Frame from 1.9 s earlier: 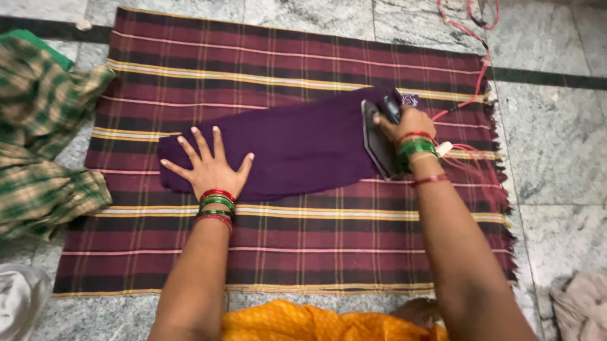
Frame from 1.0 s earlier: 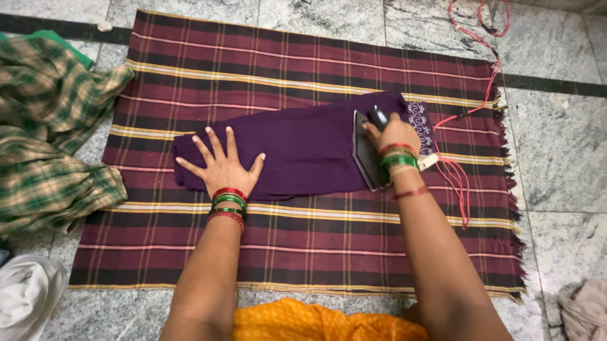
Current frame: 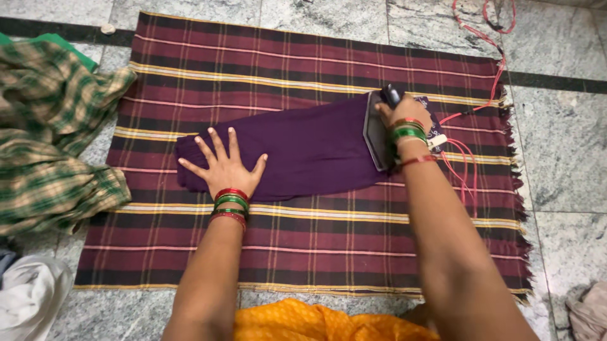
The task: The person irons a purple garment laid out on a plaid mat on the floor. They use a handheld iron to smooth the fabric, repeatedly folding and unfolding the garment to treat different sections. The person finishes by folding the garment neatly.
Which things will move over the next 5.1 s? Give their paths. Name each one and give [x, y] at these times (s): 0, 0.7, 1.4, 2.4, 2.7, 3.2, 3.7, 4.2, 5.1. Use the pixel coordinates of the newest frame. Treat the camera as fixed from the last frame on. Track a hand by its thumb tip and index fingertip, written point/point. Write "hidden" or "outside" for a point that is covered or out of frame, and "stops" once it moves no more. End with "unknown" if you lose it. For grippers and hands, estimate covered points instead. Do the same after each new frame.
black corded clothes iron: [389, 131] [346, 136] [365, 157] [331, 162] [388, 128] [347, 147] [300, 152] [287, 160] [326, 172]
left hand: [264, 156]/[229, 127] [264, 156]/[229, 127] [262, 154]/[230, 127] [257, 155]/[229, 126] [258, 154]/[230, 125] [257, 153]/[229, 124] [251, 154]/[230, 125] [215, 170]/[197, 137] [207, 172]/[194, 138]
right hand: [375, 107]/[403, 108] [330, 115]/[356, 113] [344, 155]/[361, 126] [309, 147]/[336, 137] [374, 107]/[403, 111] [325, 141]/[345, 121] [276, 137]/[301, 126] [260, 147]/[285, 133] [309, 181]/[319, 156]

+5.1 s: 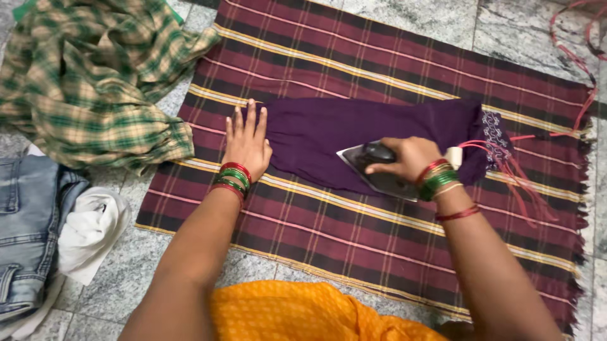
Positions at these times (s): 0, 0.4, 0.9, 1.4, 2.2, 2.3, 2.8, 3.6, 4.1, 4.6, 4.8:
black corded clothes iron: [385, 167] [316, 150] [411, 149] [338, 131] [459, 146] [450, 157] [446, 147] [514, 167] [526, 160] [564, 180] [564, 174]
left hand: [266, 143]/[261, 108] [260, 140]/[250, 103] [261, 140]/[253, 104] [260, 140]/[253, 103] [264, 141]/[268, 106] [267, 139]/[270, 105] [350, 151]/[336, 120] stops
right hand: [367, 172]/[380, 149] [292, 142]/[316, 123] [391, 124]/[421, 118] [311, 123]/[335, 105] [440, 120]/[470, 122] [422, 140]/[447, 131] [416, 122]/[441, 127] [485, 143]/[516, 153] [507, 131]/[535, 144] [549, 156]/[593, 170] [507, 155]/[540, 153]

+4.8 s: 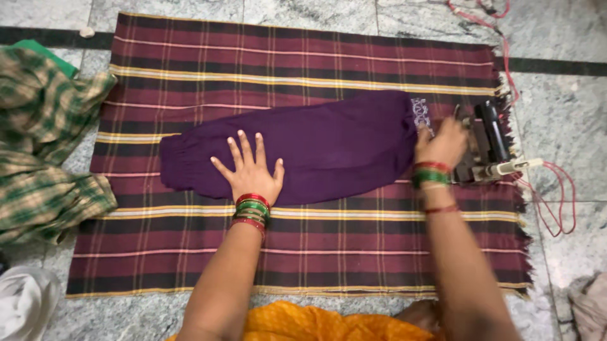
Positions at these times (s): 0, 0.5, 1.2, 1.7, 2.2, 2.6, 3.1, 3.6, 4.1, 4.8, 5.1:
purple garment with embroidered cuff: [298, 152] [298, 150] [303, 153] [292, 147] [290, 53] [281, 138] [275, 134] stops
left hand: [277, 160]/[256, 132] [277, 158]/[254, 130] [254, 152]/[242, 134] [186, 148]/[174, 136] [108, 114]/[122, 100] [136, 172]/[153, 163] [161, 147]/[156, 133] [246, 166]/[217, 125] [246, 168]/[216, 125] [255, 159]/[224, 131] [256, 160]/[227, 133]
right hand: [424, 128]/[450, 120] [399, 134]/[426, 139] [401, 116]/[429, 118] [393, 122]/[424, 103] [451, 94]/[446, 75] [412, 139]/[400, 137] [387, 128]/[399, 113] [334, 114]/[342, 111] [299, 137]/[305, 111] [371, 114]/[383, 92] [428, 98]/[444, 89]

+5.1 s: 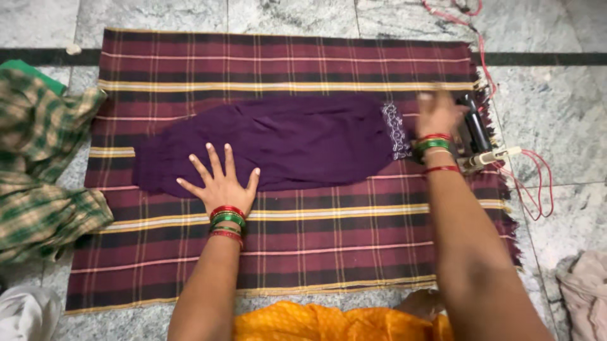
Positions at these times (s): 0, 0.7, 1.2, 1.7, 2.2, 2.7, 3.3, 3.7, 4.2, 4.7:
black corded clothes iron: [465, 134] [445, 143] [393, 156] [378, 137] [310, 141] [349, 133] [279, 146] [288, 134] [328, 158] [284, 138]
right hand: [424, 99]/[438, 89] [439, 124]/[460, 134] [386, 137]/[412, 140] [363, 117]/[389, 114] [293, 124]/[318, 113] [341, 108]/[369, 105] [263, 134]/[287, 117] [276, 113]/[303, 107] [317, 149]/[334, 134] [266, 118]/[295, 113]

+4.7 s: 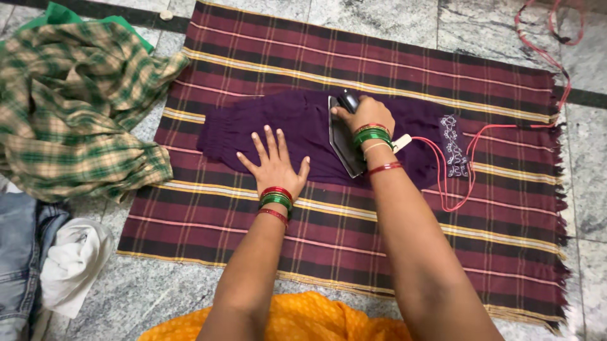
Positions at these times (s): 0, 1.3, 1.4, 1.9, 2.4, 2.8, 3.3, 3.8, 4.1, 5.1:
black corded clothes iron: [353, 134] [298, 152] [307, 148] [350, 144] [308, 138] [362, 151] [302, 154] [319, 152] [345, 150] [402, 143]
left hand: [305, 157]/[275, 128] [224, 153]/[207, 127] [224, 154]/[206, 127] [227, 155]/[206, 126] [229, 156]/[208, 126] [227, 157]/[207, 128] [223, 154]/[201, 129] [225, 158]/[209, 130] [234, 149]/[206, 129] [228, 153]/[210, 125]
right hand: [330, 111]/[358, 112] [275, 146]/[294, 126] [283, 133]/[309, 124] [330, 125]/[356, 117] [288, 119]/[314, 110] [341, 130]/[369, 128] [279, 153]/[297, 126] [298, 134]/[326, 125] [327, 130]/[356, 123] [384, 122]/[414, 119]

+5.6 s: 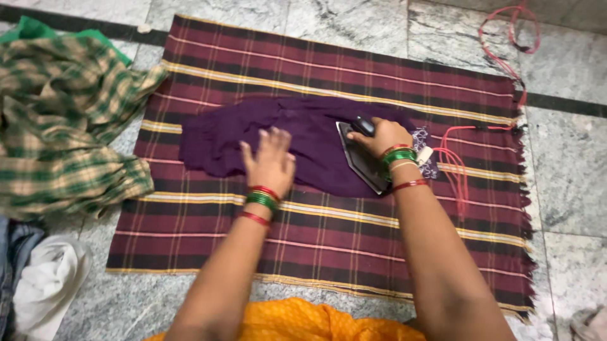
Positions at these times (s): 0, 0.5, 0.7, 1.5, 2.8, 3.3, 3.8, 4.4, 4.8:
black corded clothes iron: [368, 154] [378, 151] [379, 145] [413, 161] [470, 164] stops
purple garment with embroidered cuff: [308, 144] [308, 144] [308, 144] [308, 144] [308, 144] [304, 137] [269, 131] [322, 132] [330, 135]
left hand: [288, 154]/[284, 128] [309, 171]/[299, 143] [308, 171]/[299, 143] [309, 167]/[299, 139] [309, 165]/[300, 138] [307, 165]/[297, 136] [316, 125]/[311, 137] [387, 127]/[381, 121] [299, 118]/[290, 104]
right hand: [347, 136]/[370, 127] [362, 128]/[386, 134] [365, 120]/[389, 127] [400, 142]/[424, 146] [417, 144]/[447, 133] [399, 151]/[428, 148] [312, 155]/[324, 130] [340, 156]/[342, 144] [338, 159]/[341, 147]

